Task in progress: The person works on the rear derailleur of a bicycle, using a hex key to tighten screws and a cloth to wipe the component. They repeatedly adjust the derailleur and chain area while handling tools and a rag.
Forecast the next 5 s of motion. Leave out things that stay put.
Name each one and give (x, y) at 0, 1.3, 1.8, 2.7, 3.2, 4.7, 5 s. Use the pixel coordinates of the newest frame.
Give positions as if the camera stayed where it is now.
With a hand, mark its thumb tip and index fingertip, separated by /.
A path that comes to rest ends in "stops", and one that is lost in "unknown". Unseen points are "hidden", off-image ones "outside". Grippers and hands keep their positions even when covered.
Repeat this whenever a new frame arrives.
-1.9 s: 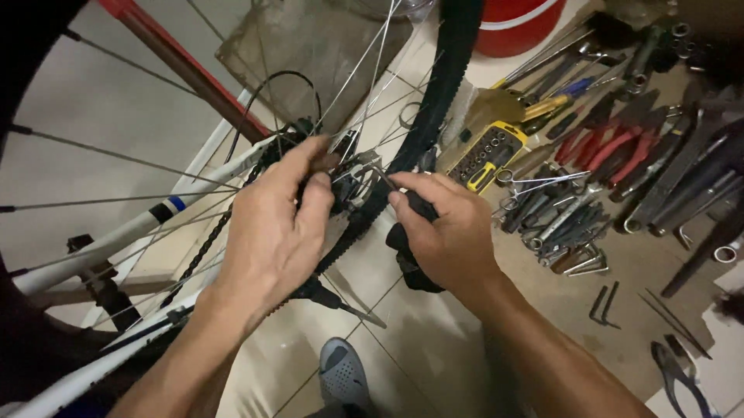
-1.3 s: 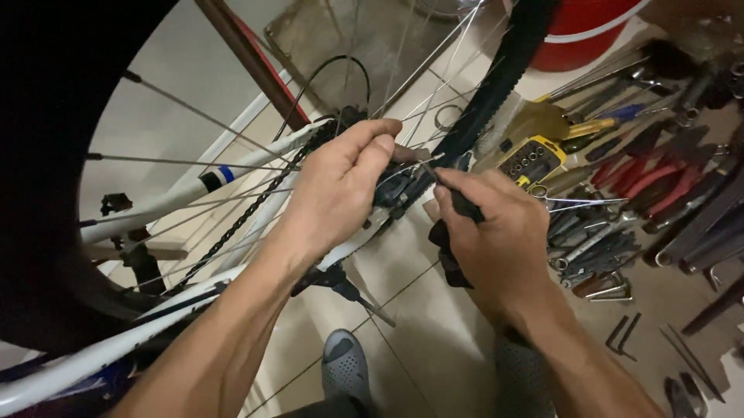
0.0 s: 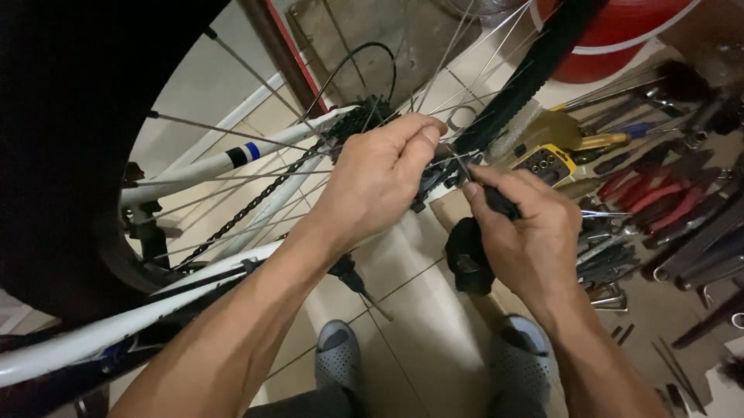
black cloth rag: (471, 250) (490, 240) (495, 246) (494, 239) (481, 234) (473, 215) (471, 195)
small thin hex key: (462, 164) (461, 161) (463, 154) (460, 160) (472, 173) (464, 114) (484, 79)
left hand: (428, 136)/(442, 135) (442, 153)/(452, 140) (438, 136)/(427, 174) (455, 140)/(436, 176) (463, 156)/(453, 164) (460, 115)/(455, 155) (465, 125)/(459, 160)
right hand: (472, 191)/(469, 166) (494, 196)/(471, 163) (505, 184)/(473, 156) (471, 183)/(463, 168) (515, 171)/(503, 158) (474, 106)/(474, 157) (507, 82)/(488, 114)

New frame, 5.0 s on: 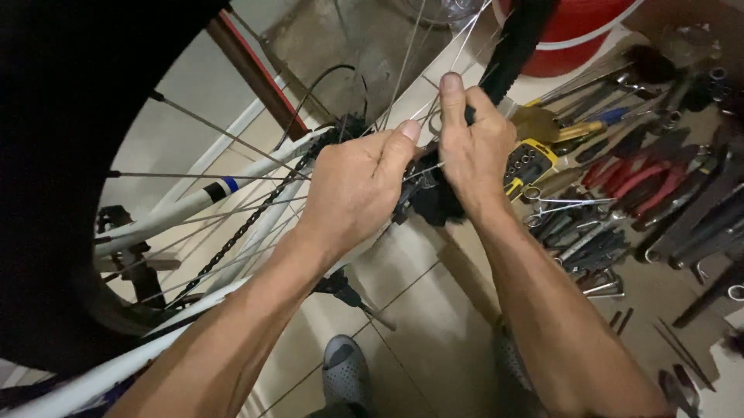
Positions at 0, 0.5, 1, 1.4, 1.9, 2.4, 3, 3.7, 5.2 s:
black cloth rag: (437, 195) (446, 216) (440, 176) (456, 213) (465, 278) (474, 280) (436, 363) (394, 249) (403, 193)
small thin hex key: (432, 84) hidden hidden hidden (437, 284) (438, 278) (439, 264) (436, 155) (420, 137)
left hand: (409, 131)/(415, 163) (408, 132)/(405, 182) (408, 126)/(398, 168) (407, 117)/(402, 161) (412, 114)/(412, 151) (435, 208)/(438, 187) (413, 269)/(420, 269) (358, 215)/(339, 180) (346, 208)/(347, 183)
right hand: (452, 85)/(444, 116) (434, 110)/(446, 127) (426, 114)/(431, 110) (476, 126)/(498, 134) (450, 276)/(462, 275) (502, 247)/(509, 240) (453, 284)/(441, 259) (445, 173)/(436, 158) (446, 136)/(425, 130)

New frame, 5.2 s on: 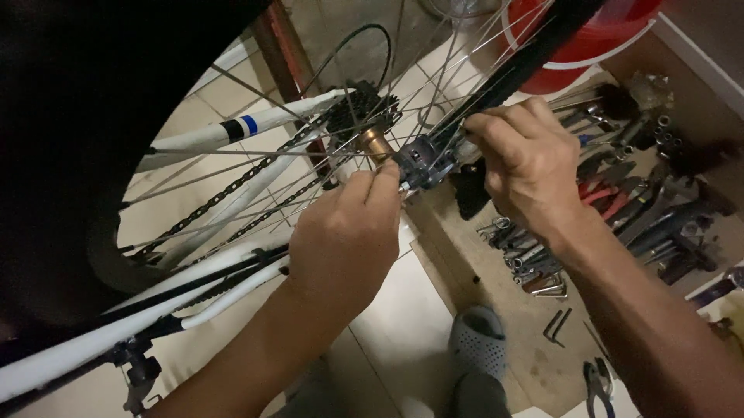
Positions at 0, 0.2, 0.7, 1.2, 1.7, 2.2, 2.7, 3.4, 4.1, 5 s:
black cloth rag: (471, 188) (473, 193) (460, 265) (465, 258) (487, 269) (487, 269) (471, 244) (423, 234) (417, 253) (427, 261)
small thin hex key: (462, 128) (482, 104) (463, 245) hidden hidden hidden hidden hidden hidden hidden
left hand: (381, 189)/(389, 163) (390, 183)/(391, 164) (407, 188)/(404, 156) (400, 190)/(401, 159) (386, 177)/(380, 156) (386, 178)/(383, 156) (386, 180)/(381, 158) (391, 180)/(386, 158) (378, 181)/(378, 155) (373, 194)/(368, 174)
right hand: (487, 133)/(470, 122) (501, 126)/(498, 107) (460, 251)/(459, 253) (444, 268)/(461, 264) (550, 322)/(553, 321) (495, 307)/(508, 286) (454, 267)/(463, 259) (414, 262)/(417, 250) (427, 284)/(433, 255) (535, 294)/(533, 289)

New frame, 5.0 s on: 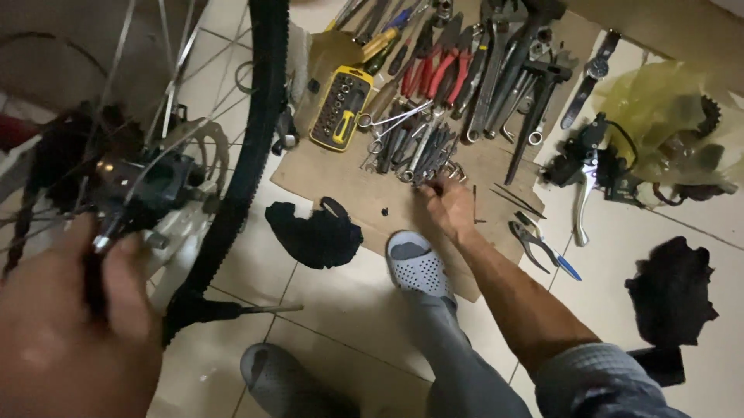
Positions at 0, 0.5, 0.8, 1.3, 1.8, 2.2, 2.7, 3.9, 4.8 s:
left hand: (117, 249)/(85, 235) (106, 247)/(73, 211) (105, 244)/(80, 206) (103, 246)/(93, 206) (106, 238)/(70, 211) (118, 241)/(85, 217) (106, 253)/(65, 227) (106, 246)/(57, 220) (112, 246)/(63, 217)
right hand: (428, 191)/(427, 186) (424, 200)/(428, 180) (407, 190)/(428, 167) (407, 181)/(419, 163) (420, 189)/(412, 174) (419, 191)/(415, 182) (414, 198)/(409, 184) (433, 228)/(415, 193) (427, 212)/(431, 206)

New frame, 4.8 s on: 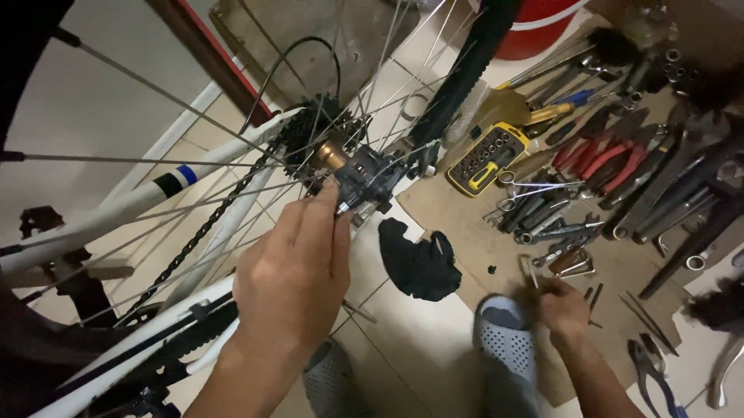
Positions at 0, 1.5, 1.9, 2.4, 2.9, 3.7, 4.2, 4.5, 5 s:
long silver hex key: (532, 275) (430, 143) (435, 146) (490, 139) (485, 156) (416, 150) (411, 157) (406, 160) (407, 171)
left hand: (340, 215)/(329, 184) (328, 208)/(317, 177) (325, 215)/(317, 179) (333, 224)/(310, 176) (406, 160)/(402, 171) (373, 141)/(387, 143) (377, 144)/(388, 130) (375, 142)/(391, 130) (373, 151)/(384, 144)
right hand: (532, 293)/(536, 289) (462, 178)/(427, 143) (466, 178)/(434, 151) (472, 168)/(479, 137) (456, 175)/(475, 152) (446, 174)/(438, 163) (436, 184)/(428, 175) (424, 193)/(423, 187) (422, 205)/(413, 200)

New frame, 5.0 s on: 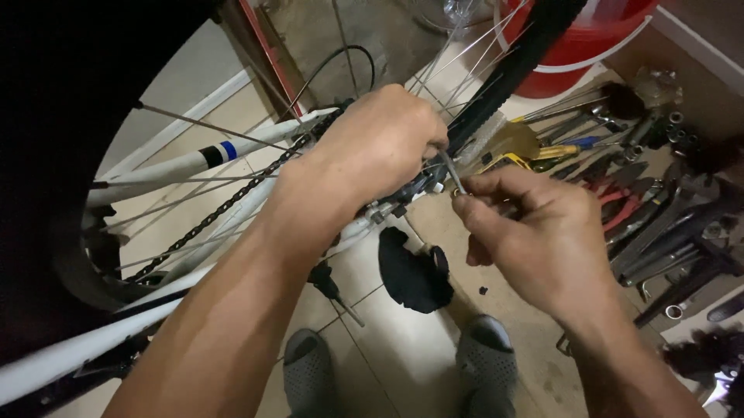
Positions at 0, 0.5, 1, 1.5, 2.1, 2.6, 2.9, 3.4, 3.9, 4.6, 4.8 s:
long silver hex key: (453, 174) (456, 171) (464, 154) (459, 137) (464, 116) (477, 148) (478, 165) (461, 180) (452, 183) (441, 189) (412, 196)
left hand: (425, 152)/(434, 149) (418, 151)/(419, 153) (417, 150)/(412, 151) (421, 149)/(404, 146) (438, 131)/(431, 159) (437, 136)/(434, 141) (435, 136)/(437, 141) (447, 141)/(425, 146) (433, 137)/(431, 136) (427, 137)/(429, 145) (421, 140)/(414, 153)
right hand: (463, 206)/(455, 200) (466, 205)/(460, 193) (489, 166)/(483, 148) (486, 123)/(481, 108) (481, 91)/(480, 88) (522, 153)/(524, 149) (522, 193)/(522, 188) (487, 214)/(483, 212) (472, 220)/(467, 219) (454, 231)/(451, 225) (406, 235)/(397, 229)

